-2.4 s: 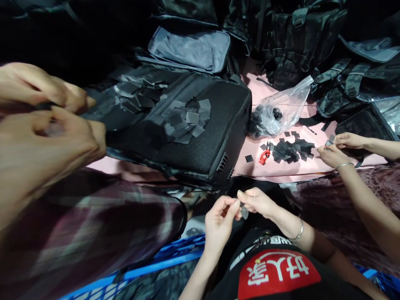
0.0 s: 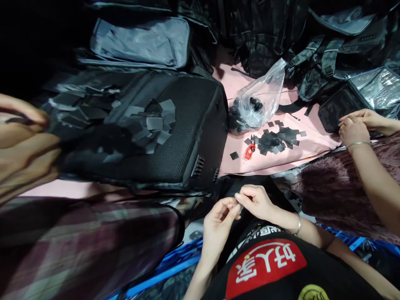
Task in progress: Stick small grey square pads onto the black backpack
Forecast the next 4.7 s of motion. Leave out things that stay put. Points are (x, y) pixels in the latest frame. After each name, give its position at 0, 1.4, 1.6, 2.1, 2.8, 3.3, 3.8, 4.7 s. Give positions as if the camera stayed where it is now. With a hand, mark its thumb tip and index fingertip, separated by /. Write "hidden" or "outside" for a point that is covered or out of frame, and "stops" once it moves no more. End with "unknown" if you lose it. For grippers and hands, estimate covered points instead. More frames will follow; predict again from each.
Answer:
small stack of grey square pads: (239, 205) (238, 208) (238, 209) (235, 209) (236, 210) (237, 195) (239, 190) (245, 202)
left hand: (238, 208)/(237, 205) (235, 210)/(234, 213) (234, 210)/(235, 210) (230, 204)/(231, 206) (237, 206)/(236, 203) (234, 198)/(235, 195) (237, 191)/(238, 192) (239, 201)/(239, 205)
right hand: (237, 196)/(246, 205) (233, 204)/(243, 209) (232, 206)/(243, 209) (233, 198)/(241, 204) (237, 196)/(243, 204) (235, 194)/(241, 197) (240, 189)/(245, 193) (241, 198)/(250, 201)

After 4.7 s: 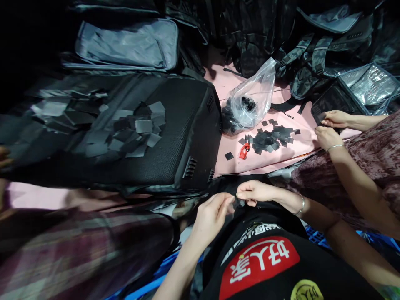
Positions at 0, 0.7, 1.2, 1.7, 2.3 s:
small stack of grey square pads: (239, 201) (245, 198) (243, 186) (253, 191) (247, 193)
left hand: (232, 200)/(233, 205) (231, 196)/(230, 198) (234, 192)/(237, 188) (216, 181)/(213, 181) (248, 189)/(247, 187)
right hand: (234, 197)/(244, 200) (241, 195)/(248, 198) (234, 195)/(236, 188) (248, 186)/(243, 183) (241, 182)/(243, 189)

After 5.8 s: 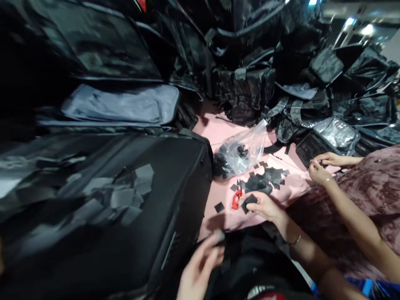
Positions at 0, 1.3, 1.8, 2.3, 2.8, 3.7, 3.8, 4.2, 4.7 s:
small stack of grey square pads: (249, 203) (262, 243) (258, 239) (267, 253) (265, 240) (269, 248) (264, 246) (267, 254) (268, 242)
left hand: (221, 246)/(220, 230) outside (239, 256)/(239, 250) (265, 248)/(258, 250) (257, 242)/(257, 247) (259, 244)/(257, 252) (255, 238)/(254, 255) (246, 234)/(245, 254) (262, 252)/(259, 246)
right hand: (255, 212)/(254, 202) (257, 231)/(254, 234) (251, 232)/(257, 244) (259, 238)/(259, 257) (260, 242)/(254, 237) (262, 237)/(268, 251) (262, 241)/(265, 254) (261, 244)/(268, 258) (261, 241)/(257, 241)

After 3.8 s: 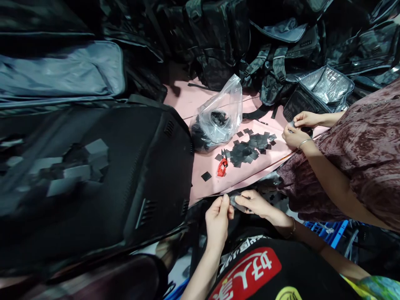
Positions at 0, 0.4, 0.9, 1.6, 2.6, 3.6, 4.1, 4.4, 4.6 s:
small stack of grey square pads: (239, 203) (242, 208) (244, 199) (235, 202) (233, 219) (239, 234) (239, 223) (234, 218) (231, 219)
left hand: (228, 197)/(230, 210) (217, 195)/(219, 211) (237, 207)/(236, 202) (175, 275)/(169, 284) (226, 220)/(225, 229) (235, 241)/(236, 254) (218, 222)/(229, 227) (228, 222)/(225, 219) (219, 214)/(222, 220)
right hand: (235, 198)/(241, 208) (235, 201)/(244, 211) (237, 198)/(235, 199) (231, 195)/(241, 204) (224, 212)/(235, 218) (233, 249)/(248, 243) (232, 228)/(240, 233) (231, 224)/(240, 228) (229, 223)/(233, 229)

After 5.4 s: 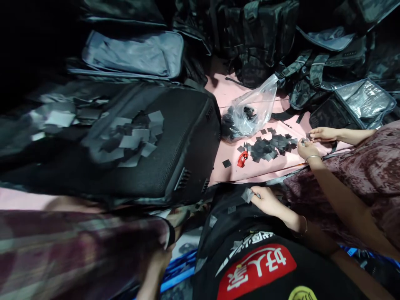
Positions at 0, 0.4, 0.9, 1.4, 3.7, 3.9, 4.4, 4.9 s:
small stack of grey square pads: (248, 195) (237, 201) (241, 207) (251, 208) (278, 185) (275, 185) (272, 174) (275, 157)
right hand: (250, 195)/(254, 201) (239, 203)/(240, 207) (241, 206)/(246, 213) (248, 201)/(250, 209) (273, 175)/(271, 184) (271, 174)/(269, 185) (268, 167)/(267, 173) (273, 147)/(273, 151)

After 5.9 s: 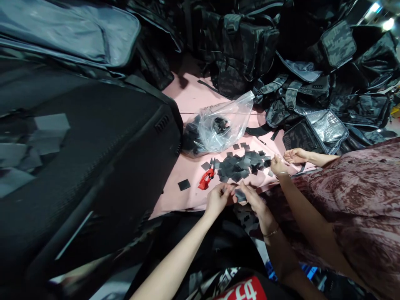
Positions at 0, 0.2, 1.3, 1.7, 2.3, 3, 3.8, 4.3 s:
small stack of grey square pads: (240, 195) (242, 195) (248, 187) (246, 199) (247, 177) (240, 193) (252, 189) (242, 196)
left hand: (234, 189)/(232, 190) (225, 185)/(224, 189) (235, 169)/(233, 171) (235, 186)/(235, 192) (230, 199)/(234, 197) (238, 188)/(237, 194) (230, 197)/(232, 194) (239, 191)/(237, 195)
right hand: (240, 183)/(234, 194) (238, 187)/(235, 192) (245, 178)/(242, 178) (242, 193)/(241, 194) (246, 166)/(242, 172) (239, 190)/(242, 203) (249, 179)/(246, 178) (242, 193)/(241, 195)

